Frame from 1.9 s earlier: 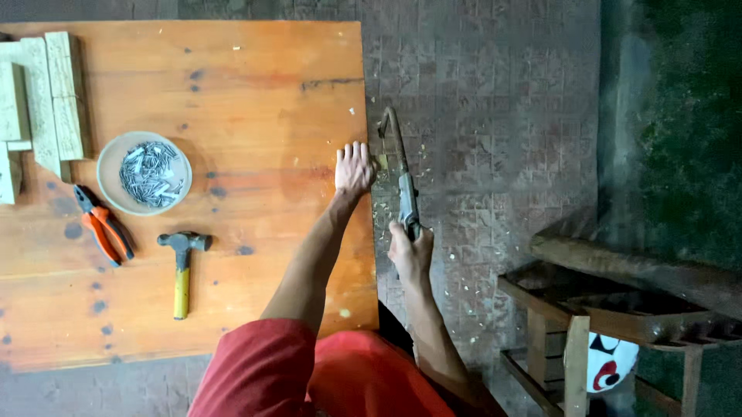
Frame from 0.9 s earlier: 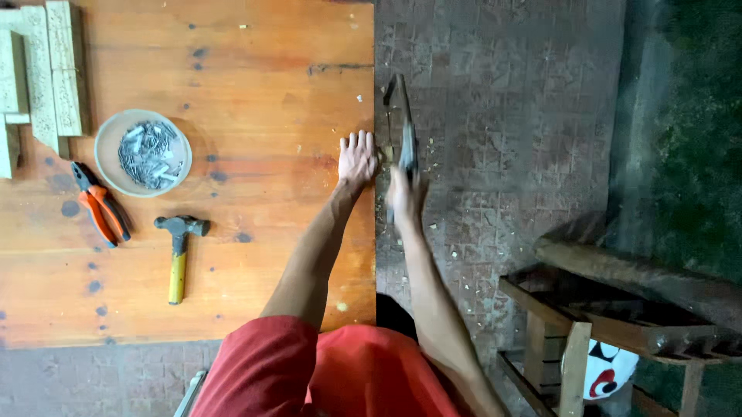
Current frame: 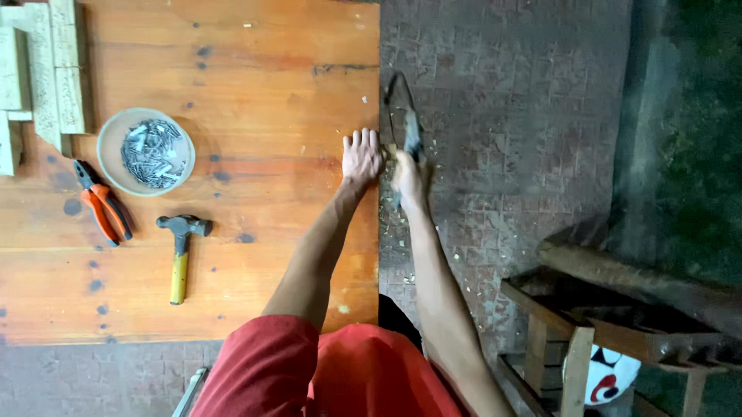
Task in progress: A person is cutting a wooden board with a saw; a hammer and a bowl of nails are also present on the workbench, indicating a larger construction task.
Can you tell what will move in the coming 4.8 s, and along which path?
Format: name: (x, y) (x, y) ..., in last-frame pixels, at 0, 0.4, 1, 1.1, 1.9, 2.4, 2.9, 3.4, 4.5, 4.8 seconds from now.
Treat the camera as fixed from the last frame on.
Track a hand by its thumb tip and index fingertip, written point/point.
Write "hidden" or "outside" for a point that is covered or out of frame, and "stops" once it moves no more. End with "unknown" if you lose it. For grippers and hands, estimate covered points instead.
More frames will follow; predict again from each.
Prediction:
hacksaw with grey handle: (410, 120) (407, 109) (408, 110) (405, 108) (418, 141) (414, 146) (409, 119) (409, 128) (432, 115) (434, 144)
small wooden piece: (385, 152) (383, 146) (384, 149) (383, 149) (384, 149) (385, 148) (385, 155) (386, 158) (385, 167) (386, 168)
left hand: (382, 154)/(374, 141) (379, 149)/(371, 137) (380, 151)/(373, 139) (381, 148)/(371, 133) (380, 152)/(371, 138) (380, 149)/(372, 138) (382, 155)/(375, 143) (381, 154)/(376, 146) (377, 169)/(372, 163) (383, 179)/(374, 160)
right hand: (398, 152)/(396, 165) (394, 132)/(394, 147) (395, 128)/(396, 144) (396, 137)/(397, 154) (400, 178)/(408, 200) (402, 186)/(403, 207) (392, 144)/(392, 160) (390, 169)/(387, 191) (419, 145)/(420, 166) (424, 180)/(428, 203)

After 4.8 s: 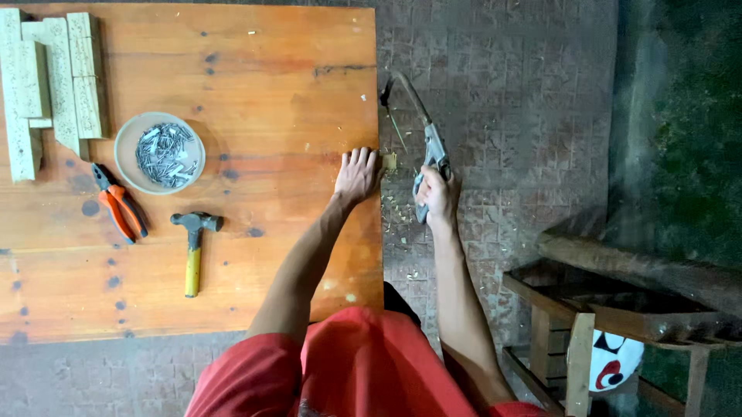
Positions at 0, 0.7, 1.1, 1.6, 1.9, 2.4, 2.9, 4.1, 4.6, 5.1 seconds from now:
hacksaw with grey handle: (430, 132) (425, 170) (418, 175) (410, 181) (403, 159) (409, 151) (405, 167) (413, 153) (414, 160) (413, 166)
left hand: (384, 171)/(375, 154) (374, 167)/(374, 156) (372, 164)/(372, 157) stops
right hand: (422, 167)/(426, 187) (417, 213)/(424, 233) (409, 221)/(414, 242) (400, 230)/(400, 254) (391, 202)/(394, 225) (404, 191)/(404, 205) (393, 212)/(394, 238) (404, 190)/(406, 207) (403, 200)/(406, 220) (402, 211)/(405, 227)

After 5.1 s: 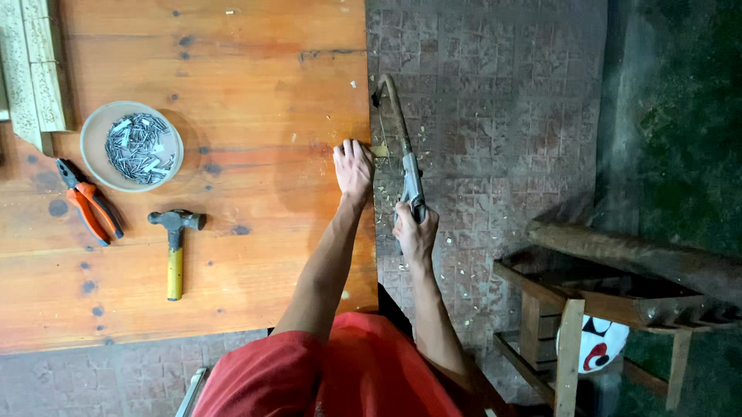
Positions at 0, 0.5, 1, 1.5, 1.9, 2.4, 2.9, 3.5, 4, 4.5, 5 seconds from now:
hacksaw with grey handle: (409, 156) (419, 160) (411, 161) (411, 180) (420, 153) (408, 164) (399, 135) (400, 128) (404, 152) (407, 152) (405, 134)
left hand: (365, 151)/(360, 149) (364, 150)/(360, 149) (365, 153)/(361, 152) (367, 154)/(358, 143) (365, 152)/(359, 152) (362, 151)/(358, 150) (363, 154)/(356, 145) (364, 144)/(353, 135) (363, 156)/(359, 157) stops
right hand: (398, 205)/(401, 223) (406, 208)/(410, 229) (398, 210)/(402, 231) (402, 206)/(403, 209) (408, 199)/(410, 223) (397, 213)/(401, 233) (388, 180)/(391, 197) (391, 169)/(393, 187) (391, 198)/(395, 215) (397, 197)/(400, 215) (392, 174)/(392, 188)

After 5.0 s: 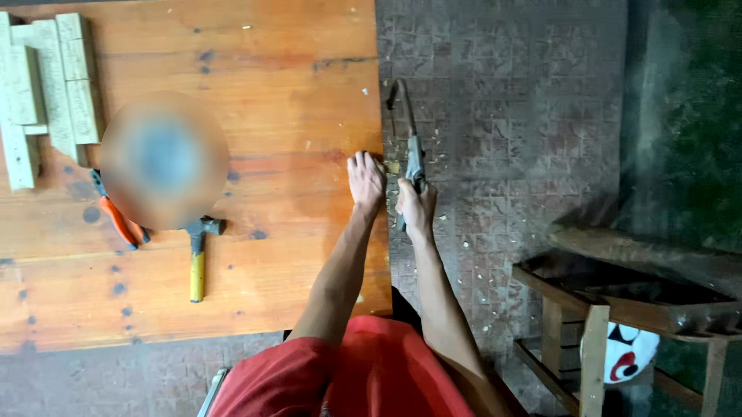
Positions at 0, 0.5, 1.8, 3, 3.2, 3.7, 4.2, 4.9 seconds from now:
hacksaw with grey handle: (414, 141) (414, 122) (409, 121) (410, 136) (417, 157) (411, 129) (407, 122) (418, 134)
small wooden piece: (390, 167) (386, 154) stops
right hand: (402, 181)/(402, 194) (403, 158)/(406, 173) (401, 154)/(401, 163) (398, 180)/(400, 197) (408, 206)/(411, 221) (399, 170)/(402, 181) (396, 145)/(400, 159) (409, 167)/(412, 182)

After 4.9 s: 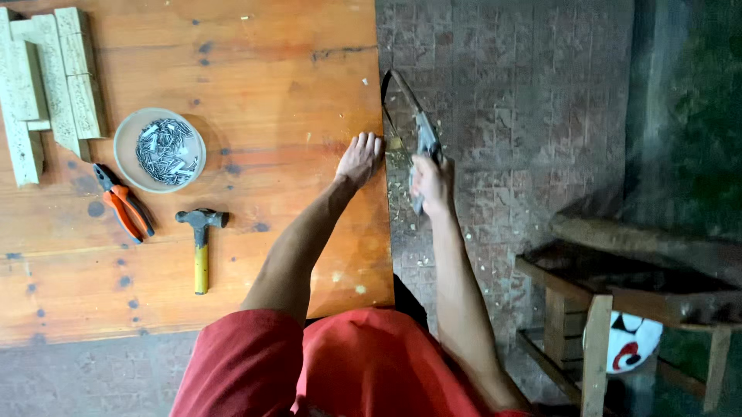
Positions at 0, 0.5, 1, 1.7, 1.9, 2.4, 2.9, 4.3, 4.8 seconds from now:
hacksaw with grey handle: (423, 124) (418, 134) (412, 111) (432, 137) (415, 118) (413, 118) (438, 105) (418, 154) (407, 102)
left hand: (379, 156)/(374, 147) (379, 158)/(374, 147) (380, 160)/(376, 147) (379, 161)/(378, 149) (381, 161)/(379, 146) (376, 162)/(377, 152) (377, 156)/(376, 141) (379, 138)/(372, 129) (381, 138)/(372, 131)
right hand: (414, 157)/(418, 172) (408, 176)/(412, 190) (405, 135)/(406, 148) (421, 173)/(431, 192) (405, 140)/(409, 155) (398, 152)/(398, 168) (444, 130)/(449, 150) (408, 203)/(410, 230) (397, 139)/(398, 159)

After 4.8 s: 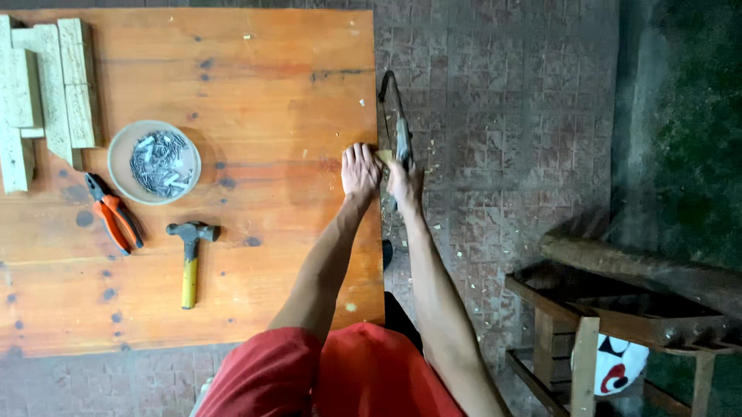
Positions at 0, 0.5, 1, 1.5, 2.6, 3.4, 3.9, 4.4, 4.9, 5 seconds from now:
hacksaw with grey handle: (401, 125) (408, 167) (411, 164) (413, 147) (404, 120) (412, 144) (402, 123) (398, 123) (404, 130) (402, 123)
right hand: (390, 161)/(392, 179) (394, 210)/(399, 235) (402, 206)/(408, 223) (405, 182)/(400, 205) (392, 149)/(388, 167) (407, 177)/(405, 203) (395, 145)/(393, 156) (392, 154)/(393, 168) (396, 153)/(397, 168) (396, 141)/(396, 157)

